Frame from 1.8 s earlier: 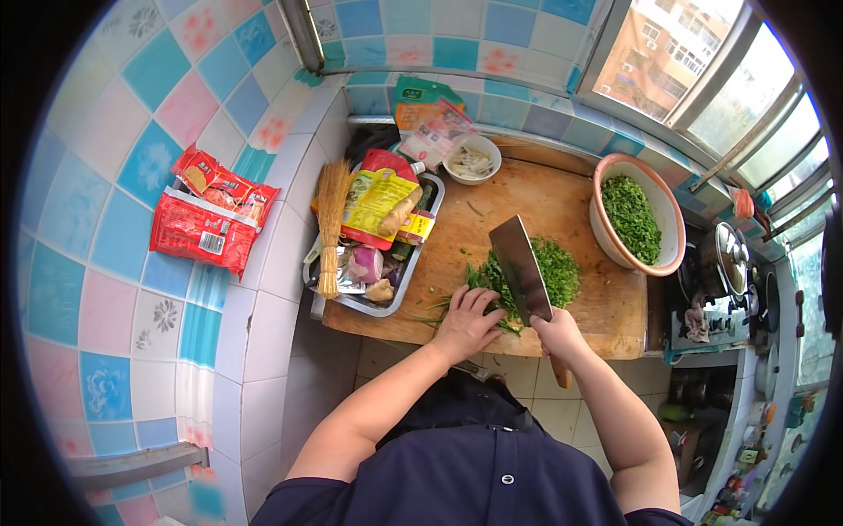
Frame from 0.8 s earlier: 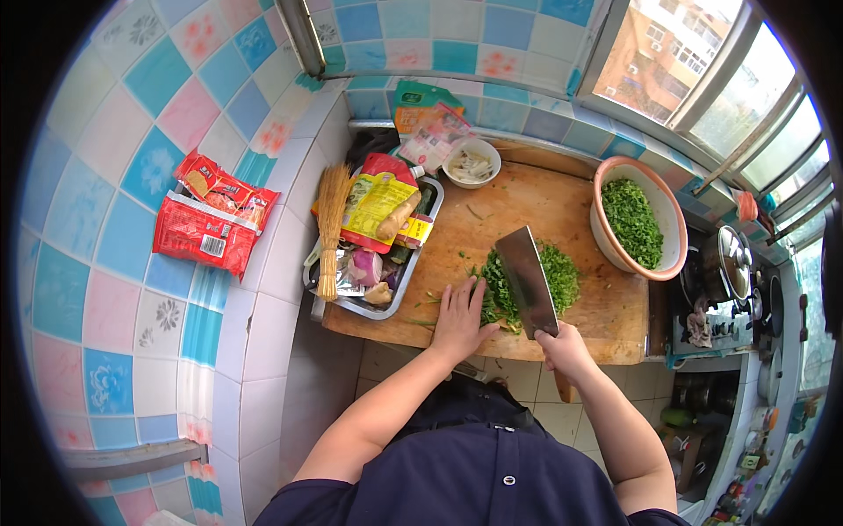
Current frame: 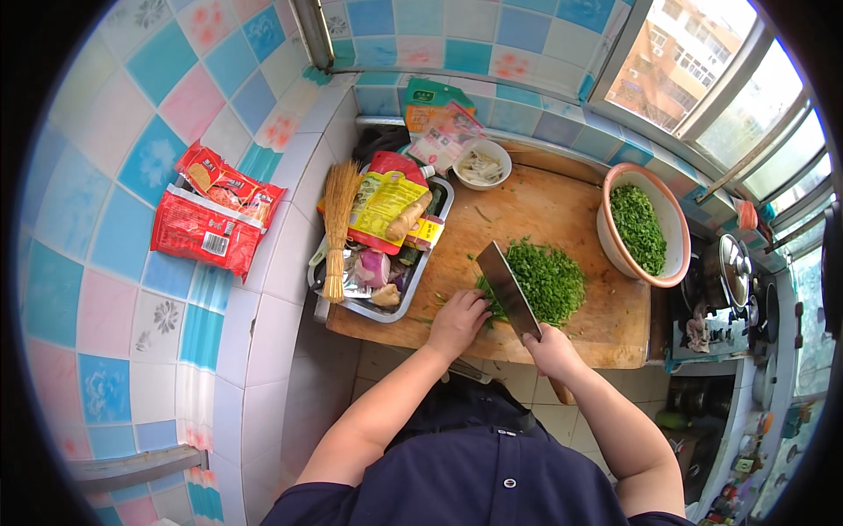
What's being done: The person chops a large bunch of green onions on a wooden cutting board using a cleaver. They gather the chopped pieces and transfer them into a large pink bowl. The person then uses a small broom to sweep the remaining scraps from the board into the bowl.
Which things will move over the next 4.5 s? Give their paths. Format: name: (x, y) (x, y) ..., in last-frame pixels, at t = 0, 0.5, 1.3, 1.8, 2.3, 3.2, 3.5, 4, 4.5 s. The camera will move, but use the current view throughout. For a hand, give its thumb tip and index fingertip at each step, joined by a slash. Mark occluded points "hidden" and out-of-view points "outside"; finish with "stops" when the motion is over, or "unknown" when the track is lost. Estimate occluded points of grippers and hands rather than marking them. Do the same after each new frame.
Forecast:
steel cleaver with wooden handle: (516, 306) (505, 285) (511, 310) (507, 288) (512, 305) (519, 286) (511, 297) (490, 286) (503, 300)
right hand: (525, 336)/(530, 340) (511, 315)/(518, 320) (521, 339)/(527, 343) (514, 318)/(520, 325) (520, 336)/(526, 340) (526, 319)/(530, 323) (517, 330)/(522, 334) (500, 315)/(509, 317) (512, 330)/(519, 332)

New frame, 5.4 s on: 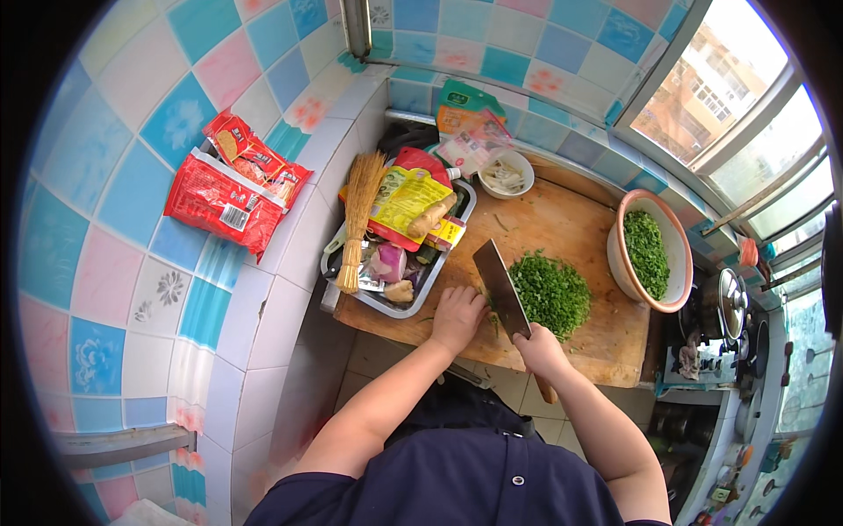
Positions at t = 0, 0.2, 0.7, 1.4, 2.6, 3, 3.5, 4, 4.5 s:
steel cleaver with wooden handle: (508, 305) (498, 291) (516, 294) (482, 299) (541, 302) (522, 310) (501, 306) (501, 309) (511, 295)
left hand: (485, 308)/(481, 305) (485, 312)/(482, 308) (480, 315)/(478, 297) (460, 324)/(459, 320) (458, 338)/(466, 331) (479, 313)/(478, 301) (478, 317)/(480, 310) (474, 315)/(475, 308) (470, 318)/(474, 307)
right hand: (514, 335)/(521, 339) (504, 320)/(509, 323) (518, 327)/(518, 330) (488, 329)/(493, 333) (539, 333)/(542, 338) (524, 341)/(526, 346) (507, 332)/(516, 337) (508, 337)/(514, 343) (512, 325)/(514, 331)

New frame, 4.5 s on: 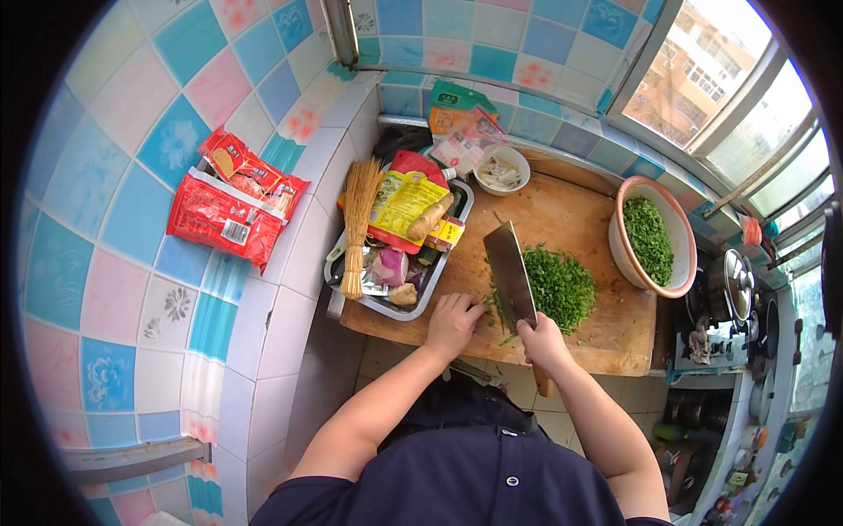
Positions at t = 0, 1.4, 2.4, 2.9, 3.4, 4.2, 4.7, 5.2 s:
steel cleaver with wooden handle: (516, 292) (509, 293) (581, 322) (575, 317) (595, 342) (576, 322) (568, 318) (627, 296)
pile of chopped green onions: (548, 289) (548, 289) (528, 278) (559, 274) (545, 291) (549, 282) (555, 267) (628, 242)
left hand: (478, 317)/(481, 306) (476, 315)/(476, 307) (561, 317)/(560, 273) (604, 345)/(610, 310) (503, 311)/(491, 265) (569, 313)/(562, 266) (576, 308)/(579, 279) (645, 279)/(653, 249)
right hand: (519, 322)/(522, 327) (510, 322)/(512, 328) (578, 347)/(579, 354) (608, 340)/(613, 339) (614, 363)/(620, 360) (572, 339)/(568, 348) (556, 337)/(554, 346) (617, 312)/(617, 324)

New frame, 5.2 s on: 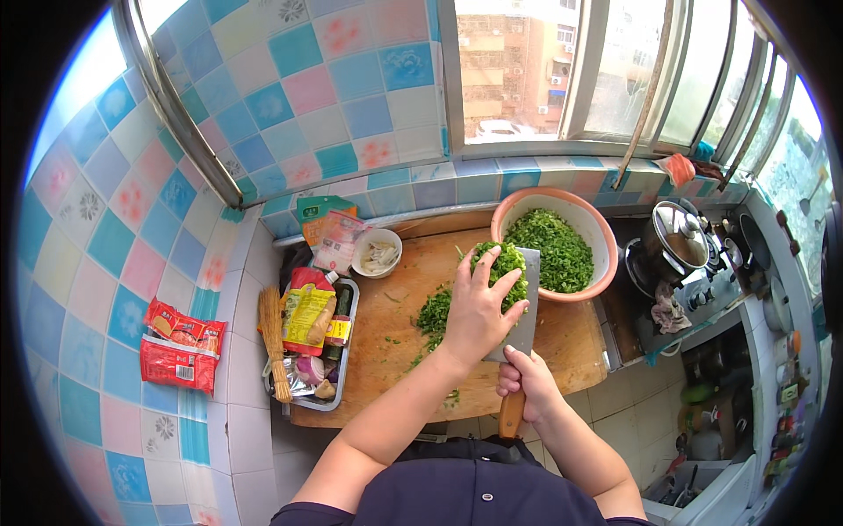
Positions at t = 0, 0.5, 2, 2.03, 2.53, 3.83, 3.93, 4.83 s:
steel cleaver with wooden handle: (516, 326) (603, 235) (598, 357) (597, 359) (595, 398) (509, 357) (505, 357) (525, 293)
pile of chopped green onions: (499, 272) (565, 230) (453, 334) (451, 335) (447, 344) (453, 363) (454, 362) (505, 264)
left hand: (524, 303)/(519, 271) (574, 234)/(565, 209) (448, 310)/(437, 287) (450, 309)/(440, 286) (475, 282)/(481, 265) (444, 411)/(420, 358) (458, 396)/(428, 345) (532, 271)/(519, 250)
right hand: (510, 346)/(516, 357) (593, 260)/(599, 274) (614, 386)/(611, 388) (612, 390)/(610, 392) (599, 423)/(599, 430) (520, 379)/(520, 386) (517, 379)/(517, 386) (527, 325)/(530, 329)

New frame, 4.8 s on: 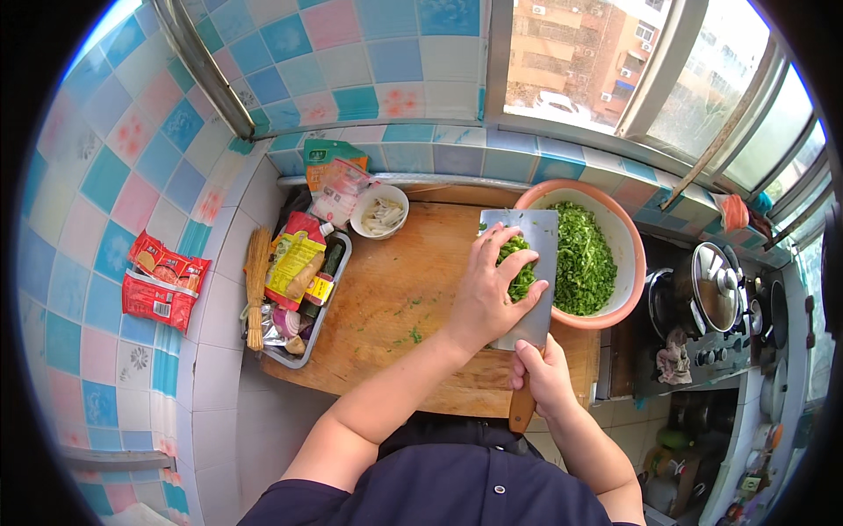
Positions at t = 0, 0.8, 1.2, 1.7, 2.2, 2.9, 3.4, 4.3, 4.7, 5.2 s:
steel cleaver with wooden handle: (527, 305) (626, 281) (624, 286) (565, 323) (536, 388) (577, 423) (524, 388) (512, 371) (517, 354) (488, 353)
pile of chopped green onions: (515, 264) (566, 254) stops
left hand: (541, 285)/(533, 257) (616, 233)/(605, 202) (535, 251)/(527, 206) (447, 371)/(417, 325) (400, 336)/(367, 302) (508, 321)/(518, 292) (459, 352)/(471, 320) (279, 306)/(267, 295) (355, 288)/(377, 288) (497, 208)/(533, 223)
right hand: (518, 342)/(520, 347) (634, 306)/(632, 315) (636, 317)/(632, 323) (577, 360)/(573, 361) (546, 419)/(545, 418) (568, 451)/(569, 447) (515, 415)/(516, 418) (504, 404)/(504, 407) (511, 381)/(527, 383) (463, 369)/(471, 304)

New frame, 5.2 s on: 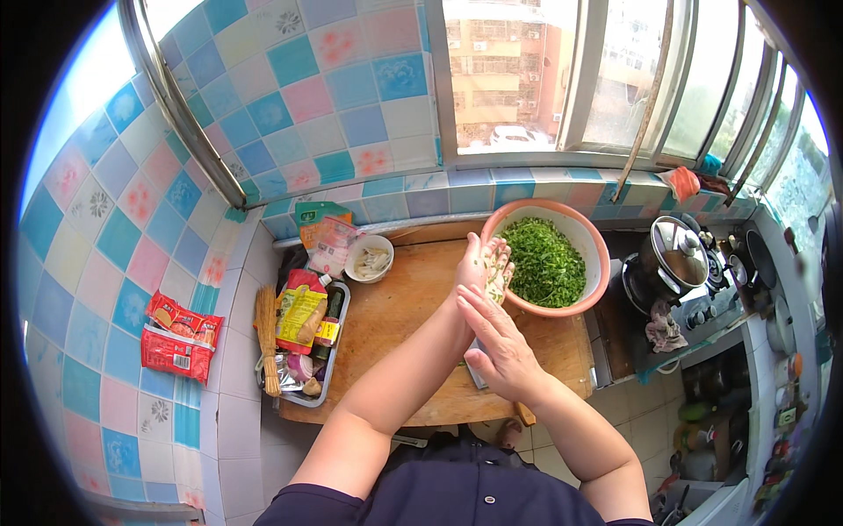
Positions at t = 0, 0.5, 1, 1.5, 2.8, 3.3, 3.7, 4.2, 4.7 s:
steel cleaver with wooden handle: (483, 377) (483, 377) (483, 377) (483, 377) (512, 362) (544, 372) (549, 370) (558, 375) (580, 394)
small straw broom: (267, 339) (267, 339) (267, 339) (267, 339) (377, 320) (358, 371) (354, 397) (356, 376) (421, 339)
left hand: (467, 232)/(500, 238) (520, 209)/(554, 229) (531, 194)/(538, 217) (577, 264)/(563, 228) (378, 352)/(364, 330) (370, 408)/(346, 389) (380, 435)/(353, 422) (374, 405)/(349, 396) (411, 369)/(402, 342)
right hand: (464, 352)/(460, 302) (539, 233)/(535, 221) (564, 222)/(571, 211) (575, 215)/(540, 223) (533, 398)/(531, 382) (567, 403)/(567, 391) (576, 402)/(574, 388) (585, 407)/(582, 393) (592, 433)/(595, 420)

